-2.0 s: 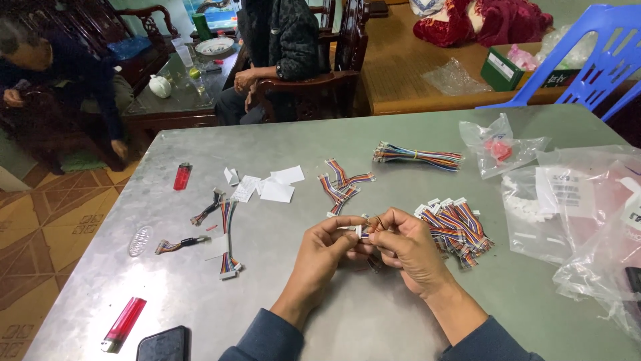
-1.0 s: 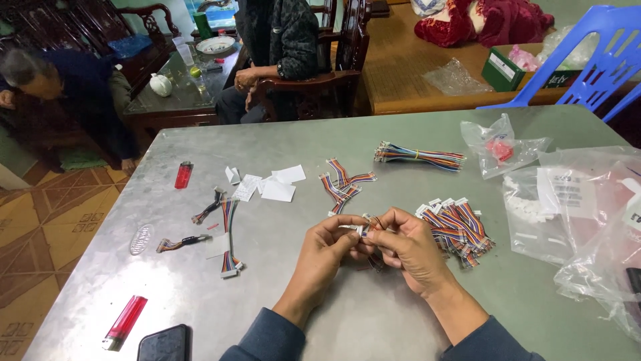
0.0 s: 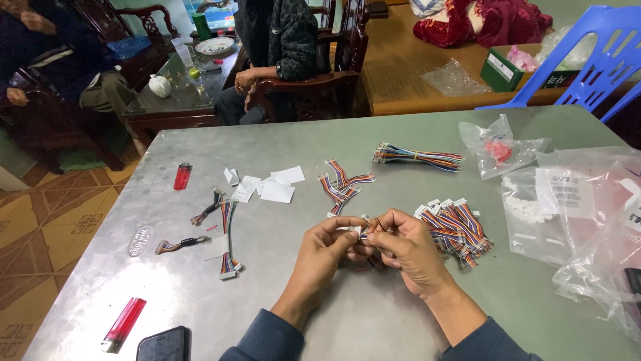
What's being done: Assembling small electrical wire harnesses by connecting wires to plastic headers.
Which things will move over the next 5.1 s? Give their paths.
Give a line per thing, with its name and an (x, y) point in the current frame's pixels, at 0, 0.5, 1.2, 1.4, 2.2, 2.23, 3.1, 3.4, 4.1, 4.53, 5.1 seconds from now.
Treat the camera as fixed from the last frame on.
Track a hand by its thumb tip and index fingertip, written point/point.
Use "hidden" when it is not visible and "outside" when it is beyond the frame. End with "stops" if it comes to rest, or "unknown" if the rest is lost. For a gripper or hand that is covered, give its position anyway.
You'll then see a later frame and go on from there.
multicolored ribbon wire harness: (373, 232) (372, 233) (372, 236) (372, 236) (380, 244) (380, 244) (377, 246) (373, 238) stops

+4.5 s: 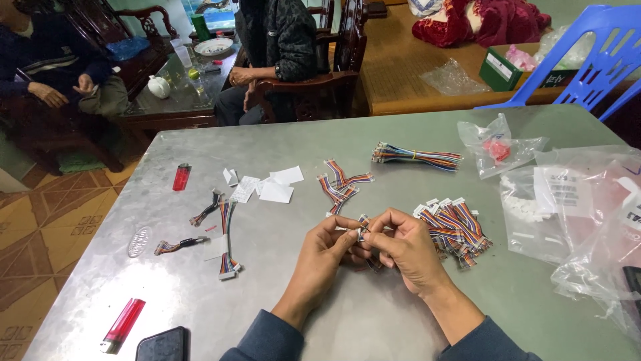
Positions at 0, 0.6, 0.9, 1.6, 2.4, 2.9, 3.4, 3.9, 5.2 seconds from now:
multicolored ribbon wire harness: (370, 239) (369, 239) (368, 238) (368, 238) (362, 234) (356, 229) (407, 230) (429, 231) (429, 231)
small white plastic connector: (360, 235) (360, 236) (359, 235) (358, 234) (356, 235) (338, 236) (391, 243) (411, 215) (411, 215)
multicolored ribbon wire harness: hidden hidden hidden hidden (364, 254) (364, 254) (364, 254) (363, 242) (371, 220)
left hand: (357, 232)/(362, 230) (358, 232)/(363, 230) (357, 232)/(363, 230) (356, 231)/(362, 230) (355, 234)/(361, 234) (352, 232)/(359, 224) (313, 229)/(319, 228) (342, 252)/(342, 244) (353, 232)/(357, 243)
right hand: (365, 236)/(375, 237) (374, 240)/(381, 242) (369, 240)/(379, 242) (365, 235)/(372, 237) (360, 238)/(364, 237) (363, 235)/(365, 232) (387, 221)/(391, 223) (362, 240)/(369, 240) (364, 226)/(372, 241)

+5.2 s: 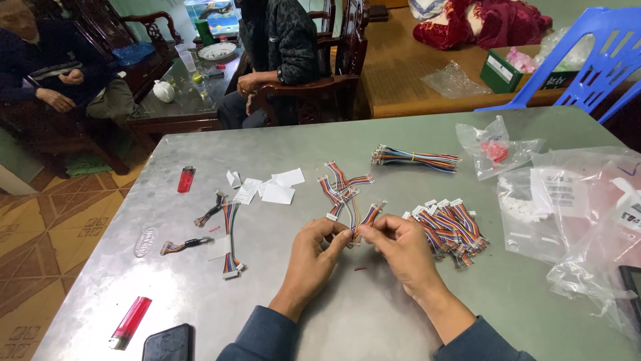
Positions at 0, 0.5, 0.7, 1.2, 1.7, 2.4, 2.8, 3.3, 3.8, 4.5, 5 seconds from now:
multicolored ribbon wire harness: (368, 221) (382, 232) (382, 225) (375, 225) (368, 227) (368, 229) (369, 225) (370, 225) (369, 227) (366, 228) (371, 225)
small white plastic connector: hidden (334, 248) (337, 242) (345, 226) (348, 227) (351, 229) (353, 228) stops
left hand: (351, 233)/(354, 243) (335, 257)/(333, 247) (336, 247)/(336, 243) (344, 228)/(348, 220) (347, 228)/(351, 219) (347, 231)/(354, 219) (356, 233)/(358, 220) (352, 235)/(358, 218) (353, 237)/(359, 220) (353, 229)/(357, 226) (359, 235)/(362, 223)
right hand: (361, 227)/(369, 241) (369, 223)/(374, 227) (370, 231)/(375, 233) (365, 236)/(367, 231) (358, 238)/(362, 235) (356, 239)/(360, 235) (357, 235)/(364, 230) (362, 235)/(363, 230) (358, 235)/(363, 232) (358, 235)/(361, 234) (363, 233)/(369, 230)

